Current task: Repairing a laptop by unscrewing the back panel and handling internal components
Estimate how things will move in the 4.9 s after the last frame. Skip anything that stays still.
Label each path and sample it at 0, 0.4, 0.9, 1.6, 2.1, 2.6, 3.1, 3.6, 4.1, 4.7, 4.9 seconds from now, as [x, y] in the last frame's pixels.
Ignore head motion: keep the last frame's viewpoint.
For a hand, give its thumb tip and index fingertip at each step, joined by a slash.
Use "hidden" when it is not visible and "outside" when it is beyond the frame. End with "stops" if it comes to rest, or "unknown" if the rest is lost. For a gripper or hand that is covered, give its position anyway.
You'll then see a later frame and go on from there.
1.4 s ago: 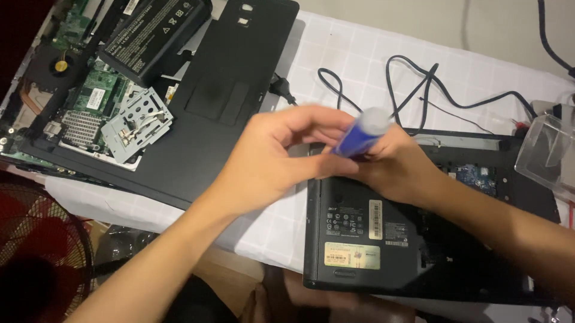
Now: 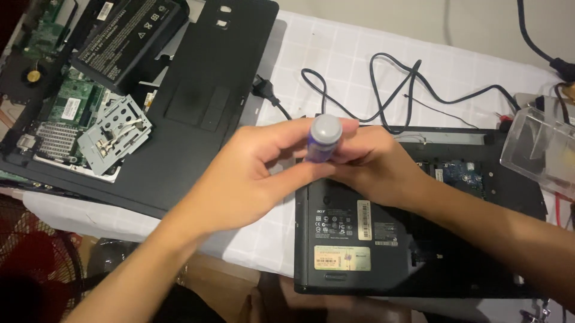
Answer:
blue screwdriver with gray cap: [321, 144] [327, 132] [326, 135] [326, 145] [340, 148] [335, 143] [320, 143] [318, 139] [319, 144] [326, 152] [320, 144]
left hand: [332, 167]/[350, 126] [328, 166]/[330, 122] [328, 162]/[327, 122] [326, 170]/[342, 120] [314, 154]/[339, 127] [320, 166]/[335, 128] [325, 170]/[326, 133] [331, 171]/[327, 134] [335, 177]/[326, 145] [340, 188]/[340, 146] [291, 148]/[319, 106]
right hand: [316, 173]/[303, 162] [315, 168]/[293, 146] [311, 177]/[301, 156] [315, 175]/[306, 163] [318, 177]/[309, 169] [314, 176]/[295, 149] [314, 171]/[306, 165] [312, 172]/[305, 163] [310, 177]/[300, 154] [310, 176]/[309, 169] [311, 173]/[302, 165]

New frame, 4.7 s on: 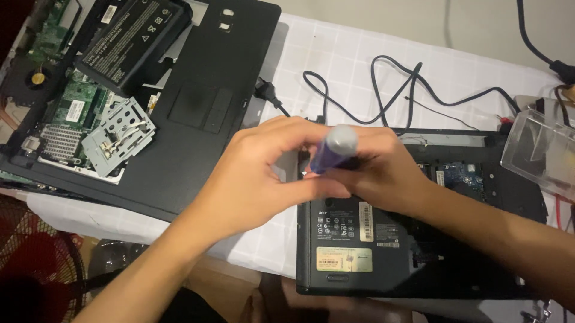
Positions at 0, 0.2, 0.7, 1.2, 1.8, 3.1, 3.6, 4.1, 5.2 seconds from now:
blue screwdriver with gray cap: [330, 153] [323, 146] [335, 134] [339, 129] [343, 113] [412, 137] outside outside hidden
black Acer laptop: [420, 214] [420, 214] [420, 214] [420, 214] [420, 214] [420, 214] [427, 215] [419, 213] [462, 213]
left hand: [343, 189]/[343, 148] [296, 150]/[323, 109] [331, 158]/[330, 124] [254, 83]/[288, 97] [250, 87]/[280, 95] [287, 213]/[302, 187] [350, 231]/[332, 179] [334, 273]/[412, 256] [403, 193]/[396, 153]
right hand: [313, 177]/[312, 170] [314, 175]/[305, 166] [316, 169]/[314, 154] [315, 170]/[311, 165] [324, 157]/[311, 162] [415, 203]/[418, 214] outside [570, 214]/[560, 222] outside

